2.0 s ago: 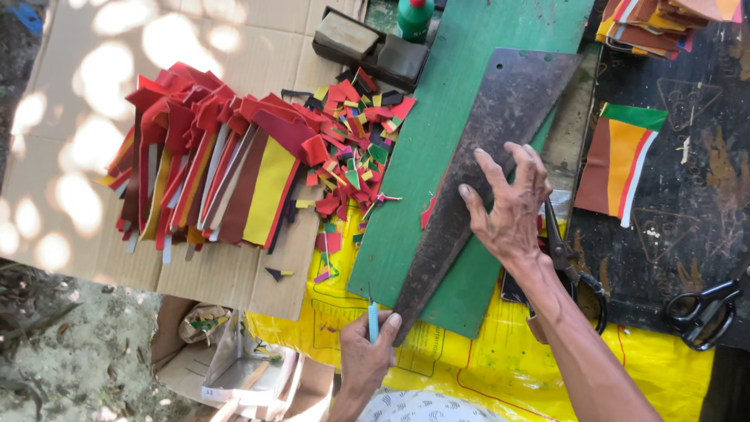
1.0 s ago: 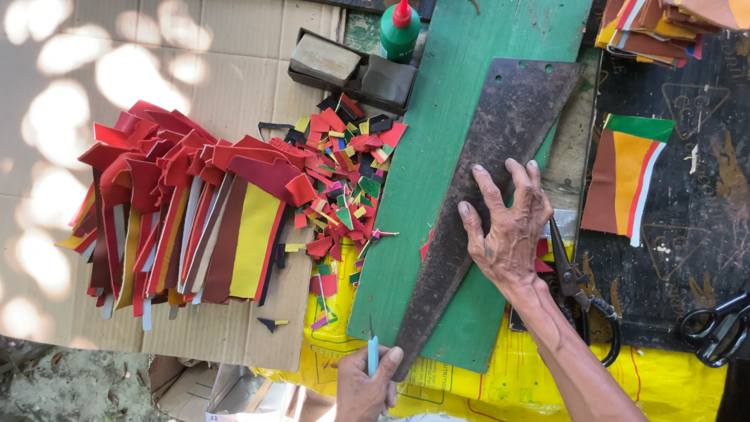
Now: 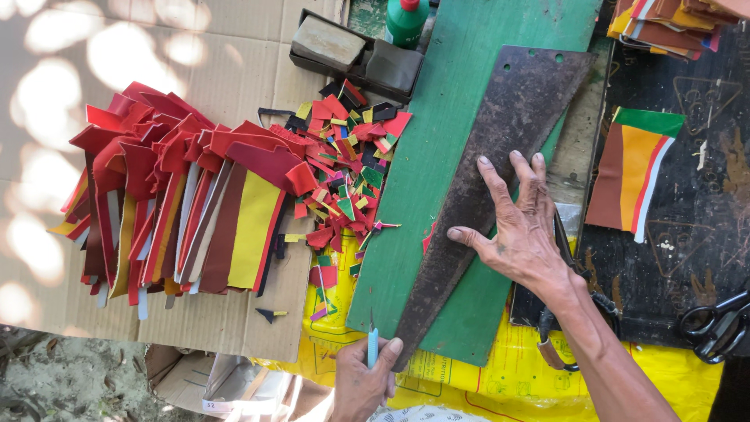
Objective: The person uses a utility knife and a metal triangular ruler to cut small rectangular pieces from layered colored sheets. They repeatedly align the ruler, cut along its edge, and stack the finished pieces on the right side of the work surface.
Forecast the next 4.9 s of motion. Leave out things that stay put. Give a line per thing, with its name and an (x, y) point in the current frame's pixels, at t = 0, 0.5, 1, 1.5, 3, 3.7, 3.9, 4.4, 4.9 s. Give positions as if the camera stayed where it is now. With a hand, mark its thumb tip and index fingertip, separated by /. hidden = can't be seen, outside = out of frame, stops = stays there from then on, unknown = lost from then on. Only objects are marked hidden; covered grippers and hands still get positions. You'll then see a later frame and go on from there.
light blue utility knife: (373, 346) (373, 346) (372, 347) (336, 339) (409, 291) (369, 358) (369, 358) (361, 363) (432, 255)
left hand: (398, 343)/(399, 356) (396, 342)/(396, 357) (398, 342)/(396, 357) (363, 335)/(346, 314) (415, 300)/(408, 286) (394, 351)/(392, 359) (395, 350)/(392, 357) (387, 356)/(381, 355) (435, 264)/(437, 251)
right hand: (451, 240)/(481, 164) (448, 241)/(480, 165) (445, 244)/(480, 164) (443, 234)/(476, 172) (443, 248)/(473, 181) stops

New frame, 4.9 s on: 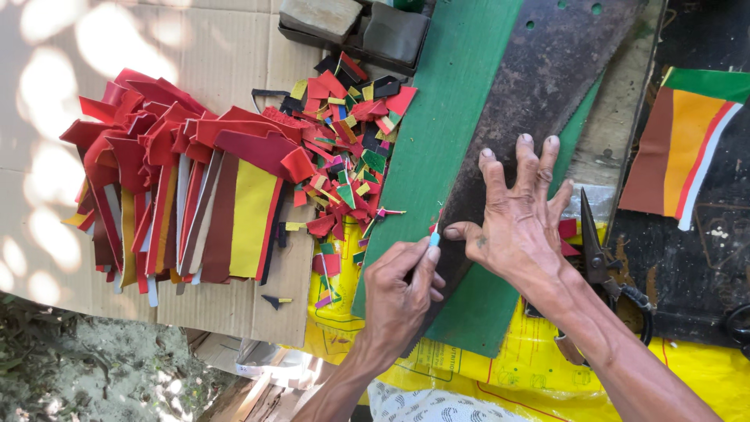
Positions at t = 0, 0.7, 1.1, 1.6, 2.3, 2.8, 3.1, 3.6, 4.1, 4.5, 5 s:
rusty tapered saw blade used as a ruler: (510, 135) (507, 134) (509, 128) (507, 130) (507, 129) (507, 128) (506, 119) (495, 120) (500, 124) (426, 106) (442, 105)
light blue utility knife: (434, 240) (434, 235) (431, 245) (422, 260) (432, 237) (418, 277) (407, 255) (409, 220) (374, 324) (204, 292) (291, 278)
red-topped piece with white, orange and brown stripes: hidden hidden hidden hidden hidden hidden hidden hidden hidden (482, 190) (693, 174)
left hand: (437, 250)/(440, 236) (432, 245)/(435, 237) (431, 258)/(431, 253) (420, 269)/(422, 255) (431, 247)/(433, 246) (417, 281)/(419, 276) (427, 255)/(413, 241) (419, 218)/(415, 220) (397, 332)/(379, 328) (241, 272)/(229, 280) (316, 269)/(308, 272)
right hand: (451, 234)/(486, 156) (448, 234)/(486, 154) (447, 233)/(489, 153) (446, 230)/(488, 151) (448, 227)/(485, 151) (448, 227)/(485, 148) (447, 225)/(485, 148) (445, 219)/(486, 143) (454, 209)/(488, 147) (478, 223)/(440, 205) (728, 120)/outside

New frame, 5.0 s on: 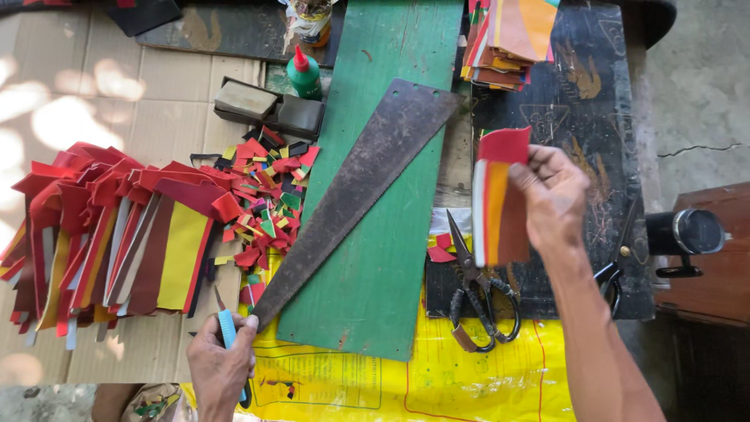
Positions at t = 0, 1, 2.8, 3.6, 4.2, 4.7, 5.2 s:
rusty tapered saw blade used as a ruler: (357, 182) (368, 172) (362, 182) (384, 165) (384, 165) (388, 167) (371, 156)
light blue utility knife: (227, 328) (252, 319) (253, 317) (165, 248) (312, 275) (278, 299) (229, 248)
red-topped piece with white, orange and brown stripes: (502, 197) (527, 161) (556, 158) (512, 174) stops
red-topped piece with yellow and brown stripes: (180, 246) (180, 246) (180, 246) (173, 228) (375, 257) (379, 252) (374, 250)
left hand: (252, 317)/(245, 323) (273, 315)/(264, 321) (277, 313)/(269, 317) (169, 258)/(143, 254) (337, 272)/(313, 251) (300, 302)/(272, 298) (251, 266)/(230, 271)
right hand: (512, 167)/(521, 149) (546, 189)/(559, 179) (520, 193)/(552, 168) (503, 229)/(526, 209) (425, 258)/(433, 229) (376, 310)/(389, 263) (377, 310)/(386, 268)

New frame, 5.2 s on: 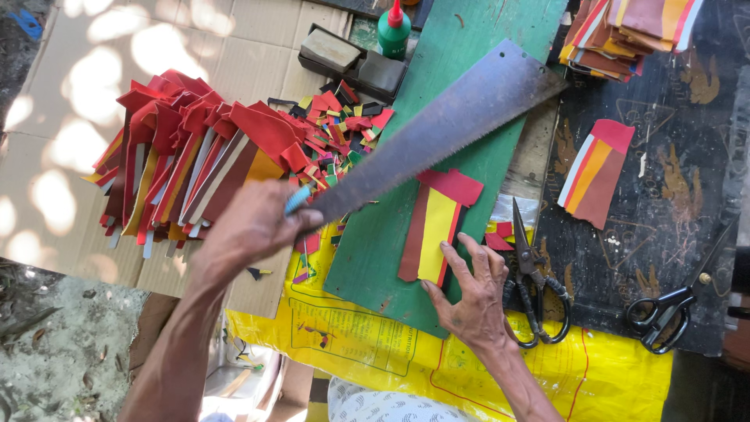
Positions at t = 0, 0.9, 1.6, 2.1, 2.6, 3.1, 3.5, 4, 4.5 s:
rusty tapered saw blade used as a ruler: (436, 131) (460, 182) (464, 190) (468, 187) (469, 189) (468, 187) (464, 190) (458, 191) (453, 196)
light blue utility knife: (296, 200) (356, 326) (354, 332) (355, 334) (355, 334) (355, 333) (353, 332) (384, 217) (426, 171)
red-topped piece with yellow and brown stripes: (437, 227) (423, 213) (440, 244) (439, 245) (438, 249) (437, 250) (435, 248) (442, 242) (443, 239)
left hand: (315, 221)/(294, 223) (383, 323)/(381, 324) (384, 326)/(380, 341) (386, 327)/(381, 345) (386, 327)/(381, 346) (384, 325)/(379, 347) (378, 329)/(376, 345) (387, 225)/(390, 209) (428, 176)/(427, 172)
right hand: (427, 286)/(444, 247) (442, 217)/(457, 181) (434, 195)/(443, 166) (436, 196)/(443, 166) (436, 197)/(442, 168) (435, 196)/(441, 168) (419, 232)/(440, 166) (422, 223)/(439, 158) (437, 215)/(437, 159)

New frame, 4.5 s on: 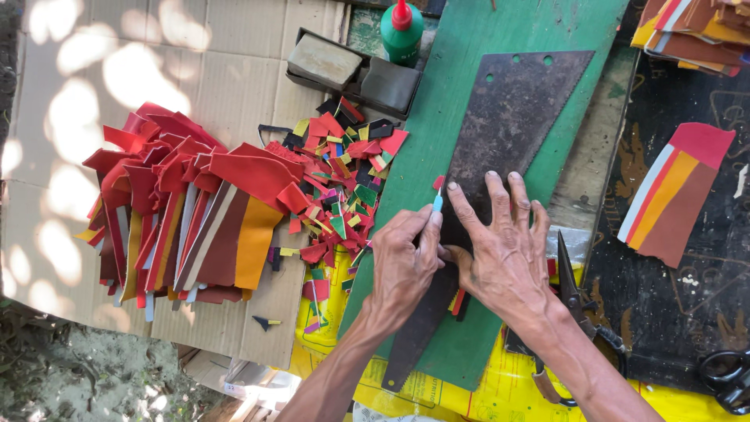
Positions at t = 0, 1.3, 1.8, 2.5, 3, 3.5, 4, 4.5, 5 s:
rusty tapered saw blade used as a ruler: (480, 184) (483, 182) (480, 180) (481, 179) (481, 178) (482, 182) (483, 179) (461, 183) (396, 146)
light blue utility knife: (437, 205) (430, 229) (438, 200) (431, 230) (439, 200) (428, 225) (363, 154) (351, 350) (195, 276)
red-topped piece with yellow and brown stripes: (458, 300) (459, 302) (458, 300) (458, 301) (459, 299) (459, 299) (460, 293) (454, 269) (449, 267)
left hand: (440, 215)/(440, 204) (429, 238)/(431, 228) (437, 212)/(437, 209) (428, 245)/(428, 221) (436, 217)/(437, 199) (429, 227)/(427, 218) (381, 160)/(375, 163) (378, 356)/(360, 346) (225, 270)/(233, 254)
right hand: (454, 250)/(452, 186) (453, 246)/(454, 185) (455, 246)/(451, 184) (451, 246)/(452, 185) (453, 243)/(452, 184) (450, 241)/(453, 180) (449, 238)/(456, 184) (476, 220)/(485, 187) (466, 237)/(434, 228)

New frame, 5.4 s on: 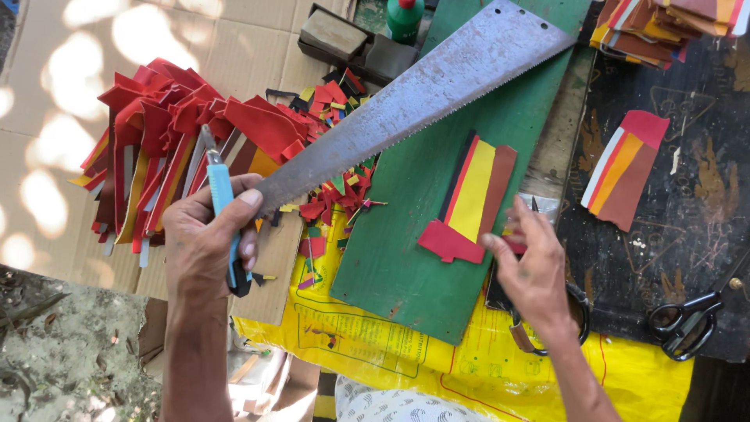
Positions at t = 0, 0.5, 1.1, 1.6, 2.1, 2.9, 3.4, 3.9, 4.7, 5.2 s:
rusty tapered saw blade used as a ruler: (416, 100) (467, 132) (480, 173) (482, 166) (485, 163) (483, 165) (484, 161) (484, 162) (480, 159) (486, 152)
light blue utility knife: (223, 199) (326, 281) (368, 330) (368, 332) (369, 331) (368, 331) (368, 328) (368, 328) (336, 321) (433, 209)
red-topped piece with yellow and brown stripes: (471, 197) (472, 190) (426, 208) stops
left hand: (254, 195)/(259, 184) (346, 279)/(354, 276) (390, 324)/(390, 329) (393, 331)/(392, 338) (396, 329)/(394, 340) (394, 326)/(393, 342) (394, 326)/(392, 342) (394, 326)/(392, 343) (364, 313)/(354, 306) (433, 221)/(433, 212)
right hand: (482, 243)/(508, 199) (440, 246)/(472, 201) (467, 184)/(483, 154) (469, 181)/(482, 151) (470, 181)/(483, 150) (471, 181)/(474, 148) (469, 181)/(474, 146) (469, 181)/(475, 147) (441, 213)/(471, 143) (443, 218)/(476, 141)

